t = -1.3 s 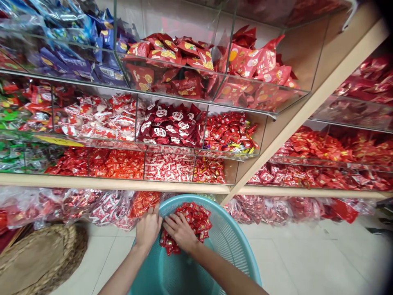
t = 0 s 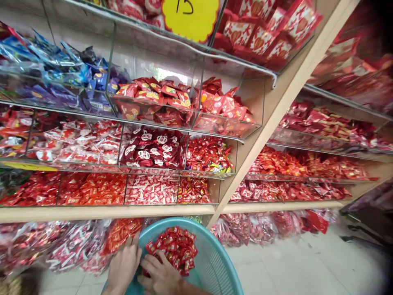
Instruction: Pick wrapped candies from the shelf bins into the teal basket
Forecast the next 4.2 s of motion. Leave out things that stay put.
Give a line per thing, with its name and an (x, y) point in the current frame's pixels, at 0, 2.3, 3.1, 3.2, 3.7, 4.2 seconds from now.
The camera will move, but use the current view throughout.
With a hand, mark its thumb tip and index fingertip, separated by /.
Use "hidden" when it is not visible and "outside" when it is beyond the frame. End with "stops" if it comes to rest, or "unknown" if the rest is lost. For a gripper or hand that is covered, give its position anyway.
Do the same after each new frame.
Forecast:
right hand: outside/(139, 278) (194, 153)/(195, 144) (192, 151)/(187, 141) (192, 149)/(188, 141) (196, 147)/(194, 140) (202, 149)/(200, 140)

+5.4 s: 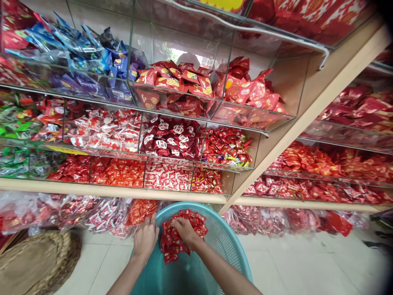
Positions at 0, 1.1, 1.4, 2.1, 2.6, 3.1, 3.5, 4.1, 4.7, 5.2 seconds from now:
right hand: (173, 219)/(172, 227) (179, 208)/(178, 208) (176, 215)/(176, 213) (182, 214)/(183, 209) (181, 216)/(179, 213) (181, 206)/(182, 211) (180, 204)/(182, 205) (200, 196)/(197, 200) (196, 201)/(193, 202) (165, 262)/(161, 256)

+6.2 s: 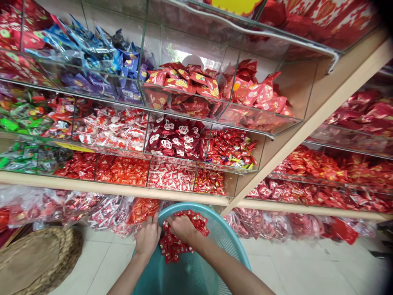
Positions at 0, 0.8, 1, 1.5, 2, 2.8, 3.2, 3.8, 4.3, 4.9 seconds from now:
small bunch of red wrapped candies: hidden hidden hidden hidden hidden (213, 150) (222, 138) (228, 163) (191, 240) (187, 219)
right hand: (171, 225)/(170, 223) (173, 221)/(169, 217) (177, 216)/(178, 212) (218, 160)/(213, 148) (216, 162)/(207, 151) (213, 158)/(209, 150) (216, 143)/(217, 141) (224, 155)/(220, 156) (184, 232)/(188, 233) (186, 223)/(185, 221)

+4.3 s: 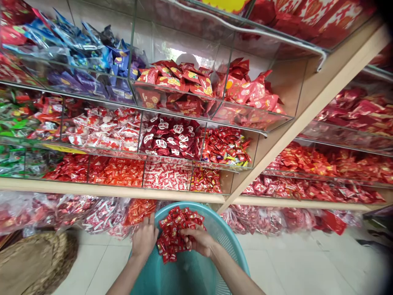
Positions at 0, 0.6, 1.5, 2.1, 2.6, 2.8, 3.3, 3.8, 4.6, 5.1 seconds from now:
small bunch of red wrapped candies: (189, 239) (184, 219) hidden hidden hidden hidden hidden hidden hidden hidden
right hand: (181, 232)/(185, 232) (183, 222)/(182, 220) (176, 218)/(175, 214) (191, 211)/(189, 204) (195, 217)/(195, 211) (195, 214)/(195, 208) (195, 214)/(194, 211) (173, 236)/(169, 239) (161, 264)/(160, 263) (155, 261)/(156, 260)

